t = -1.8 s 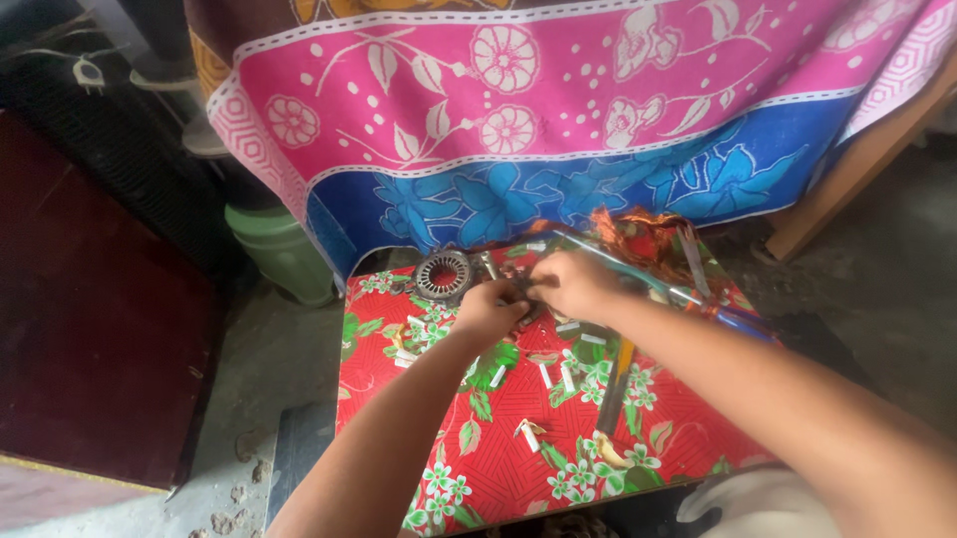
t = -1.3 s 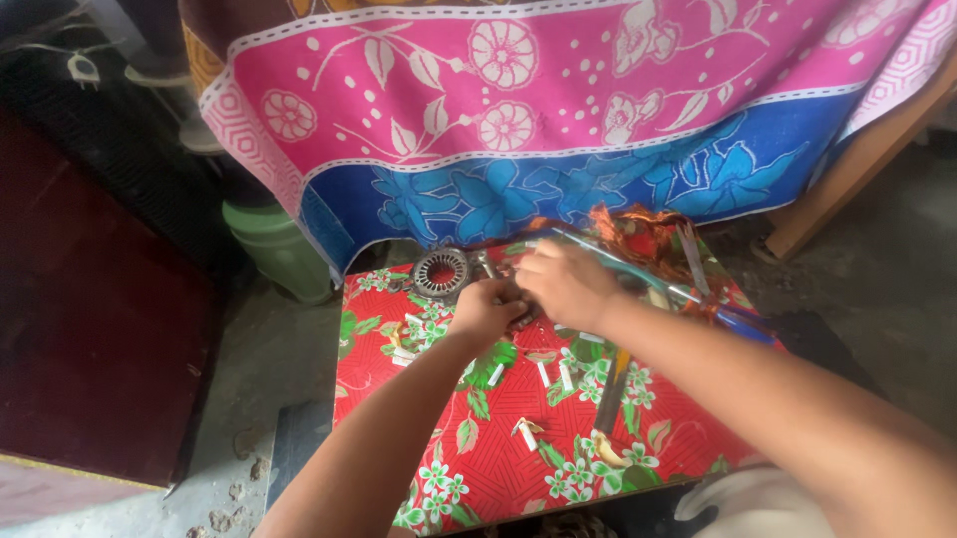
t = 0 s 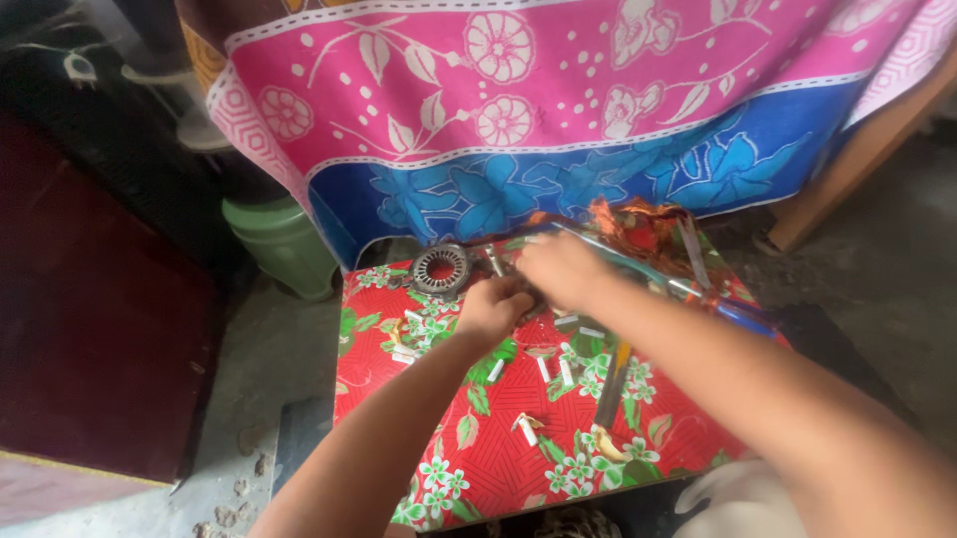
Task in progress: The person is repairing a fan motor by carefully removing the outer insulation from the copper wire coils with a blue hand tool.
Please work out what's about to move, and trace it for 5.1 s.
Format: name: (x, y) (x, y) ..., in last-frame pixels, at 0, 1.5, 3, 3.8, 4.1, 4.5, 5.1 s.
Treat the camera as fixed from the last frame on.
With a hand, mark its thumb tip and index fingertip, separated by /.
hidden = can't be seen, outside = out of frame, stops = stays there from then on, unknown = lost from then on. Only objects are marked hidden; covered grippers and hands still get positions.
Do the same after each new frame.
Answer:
left hand: (528, 300)/(531, 301) (542, 320)/(516, 297) (509, 221)/(500, 223) (509, 322)/(498, 305) (522, 332)/(494, 295) stops
right hand: (545, 273)/(540, 270) (531, 288)/(532, 278) (552, 317)/(544, 296) (519, 287)/(518, 281) (524, 286)/(531, 282) (531, 282)/(542, 277) (527, 281)/(546, 280)

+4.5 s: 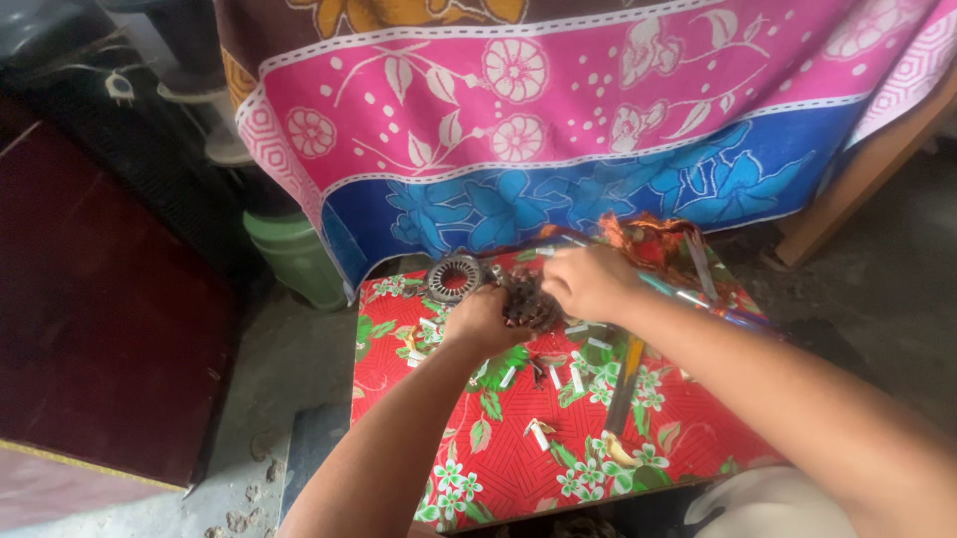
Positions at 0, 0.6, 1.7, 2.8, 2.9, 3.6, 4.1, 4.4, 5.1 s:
teal-handled cutting pliers: (652, 281) (652, 281) (596, 286) (590, 267) (583, 276) (582, 285) (600, 268) (602, 282) (599, 282)
left hand: (534, 340)/(507, 301) (537, 341)/(508, 297) (507, 289)/(490, 260) (530, 304)/(530, 298) (532, 301)/(537, 298) (526, 296)/(535, 291) (526, 298)/(527, 295) (505, 306)/(498, 249) (525, 323)/(491, 255)
right hand: (544, 290)/(554, 285) (539, 289)/(558, 288) (601, 322)/(614, 290) (639, 285)/(619, 268) (640, 288)/(608, 268) (618, 290)/(607, 285) (651, 283)/(628, 271) (654, 294)/(627, 272) (642, 286)/(629, 272)

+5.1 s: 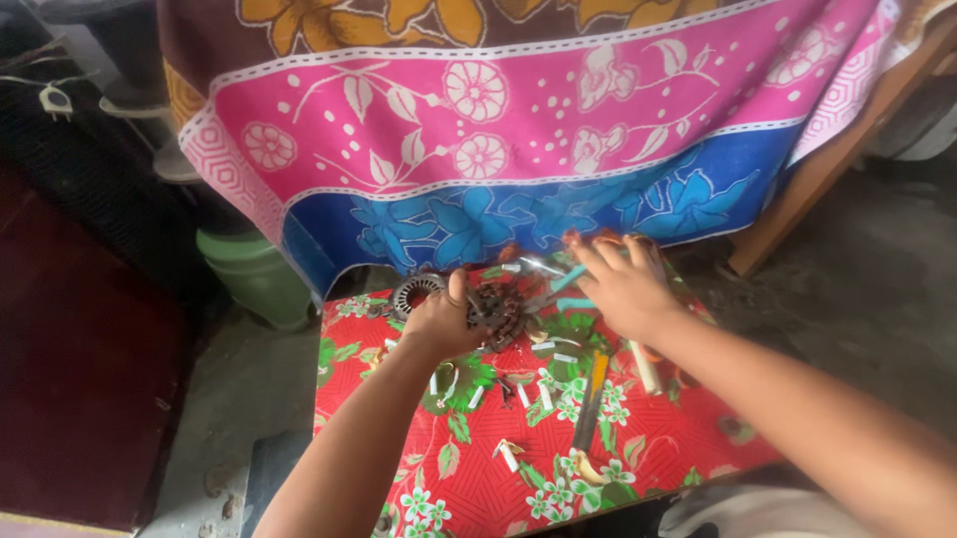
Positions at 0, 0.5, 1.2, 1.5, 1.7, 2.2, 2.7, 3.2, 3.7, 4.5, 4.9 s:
motor stator with copper coils: (496, 315) (497, 319) (499, 306) (499, 307) (502, 309) (506, 311) (503, 310) (509, 312) (511, 302) stops
teal-handled cutting pliers: (559, 294) (558, 326) (558, 331) (557, 333) (560, 330) (563, 322) (559, 325) stops
left hand: (490, 337)/(454, 271) (497, 362)/(479, 272) (497, 349)/(476, 268) (498, 351)/(478, 277) (511, 341)/(485, 271) (510, 345)/(493, 277) (505, 342)/(484, 280) (510, 342)/(493, 281) (511, 335)/(495, 275) (513, 335)/(496, 278) (505, 336)/(494, 276)
right hand: (602, 297)/(589, 283) (602, 333)/(593, 332) (598, 357)/(574, 361) (598, 354)/(574, 354) (603, 345)/(579, 346) (601, 334)/(584, 331) (594, 335)/(576, 332) (582, 345)/(577, 345) (580, 347)/(581, 342) (567, 350)/(593, 347) (572, 358)/(588, 348)

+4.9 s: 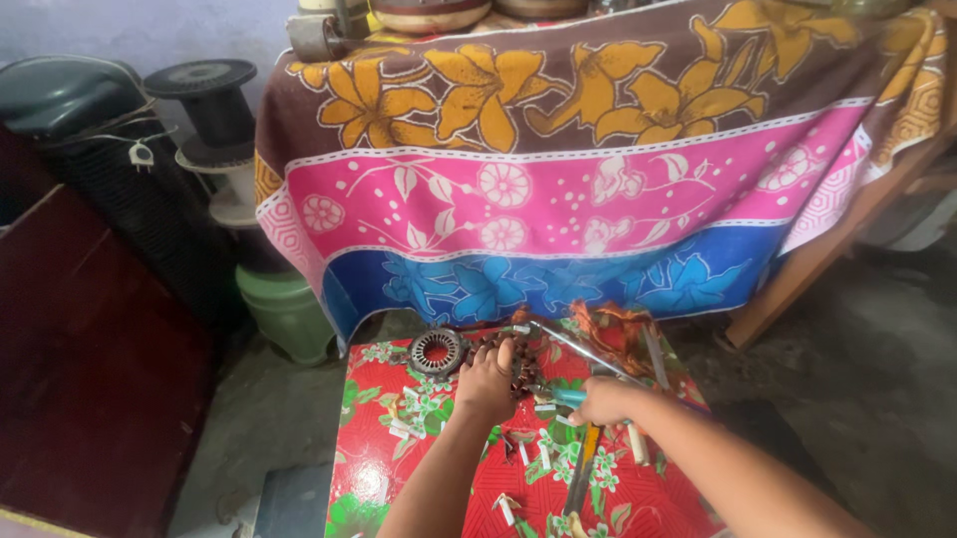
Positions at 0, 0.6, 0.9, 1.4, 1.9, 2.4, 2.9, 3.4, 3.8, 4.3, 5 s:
left hand: (510, 396)/(505, 339) (494, 399)/(506, 343) (491, 399)/(503, 347) (496, 405)/(497, 342) (502, 406)/(495, 342) (503, 405)/(494, 341) (502, 403)/(497, 344) (504, 405)/(496, 347) (503, 408)/(495, 344) (504, 405)/(495, 345) (507, 401)/(493, 337)
right hand: (571, 422)/(587, 414) (583, 418)/(587, 418) (586, 418)/(586, 418) (565, 421)/(591, 424) (562, 425)/(593, 419) (569, 423)/(591, 417) (589, 415)/(588, 421) (599, 413)/(579, 423) (597, 411)/(584, 423) (587, 407)/(592, 408) (567, 412)/(593, 401)

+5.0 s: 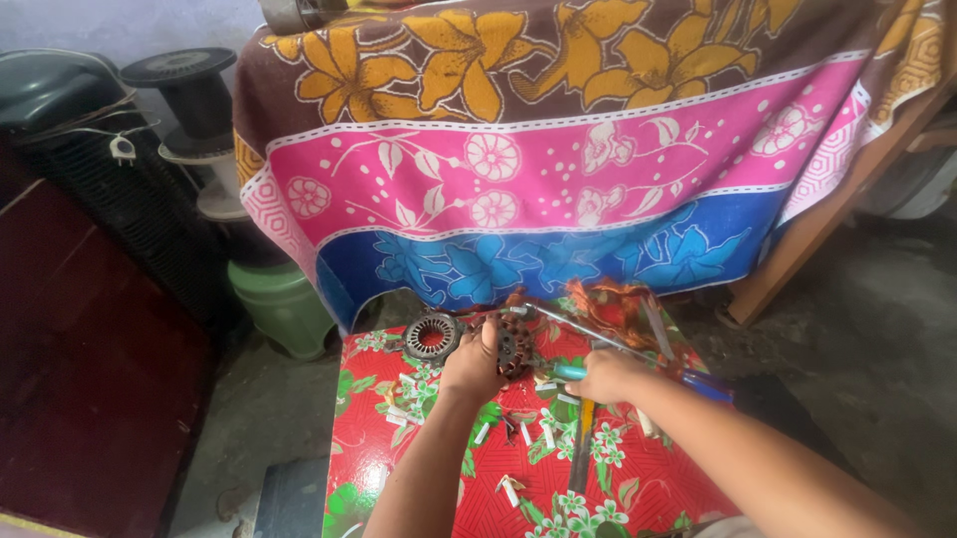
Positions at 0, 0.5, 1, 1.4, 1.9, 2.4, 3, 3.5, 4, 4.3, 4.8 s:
left hand: (504, 379)/(488, 315) (505, 386)/(484, 318) (507, 384)/(485, 316) (481, 353)/(484, 319) (494, 337)/(496, 320) (498, 342)/(501, 324) (492, 336)/(493, 323) stops

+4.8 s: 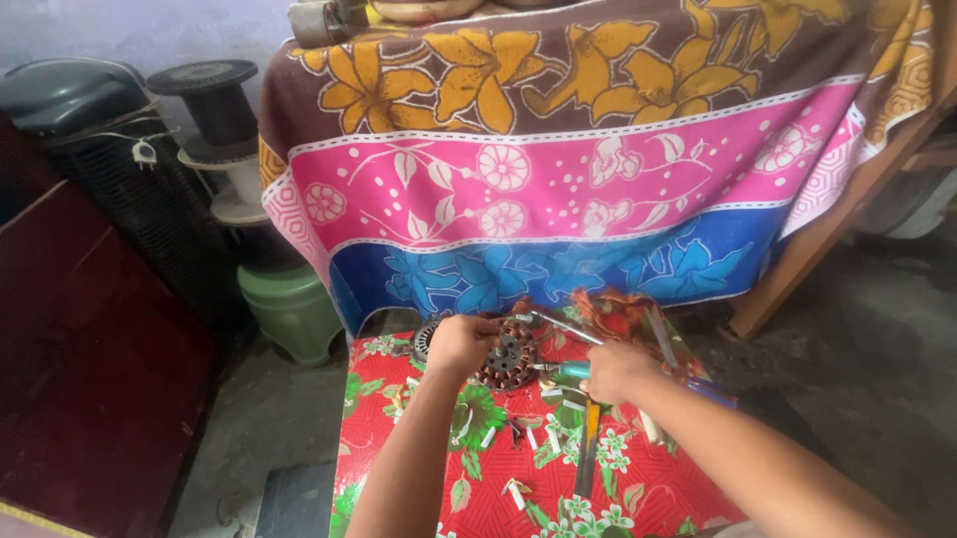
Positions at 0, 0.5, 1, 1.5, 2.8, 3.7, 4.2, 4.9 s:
right hand: (583, 387)/(599, 374) (585, 389)/(600, 377) (599, 384)/(591, 379) (593, 385)/(593, 386) (598, 381)/(589, 391) (596, 372)/(592, 358) (581, 397)/(609, 378) (597, 383)/(589, 391)

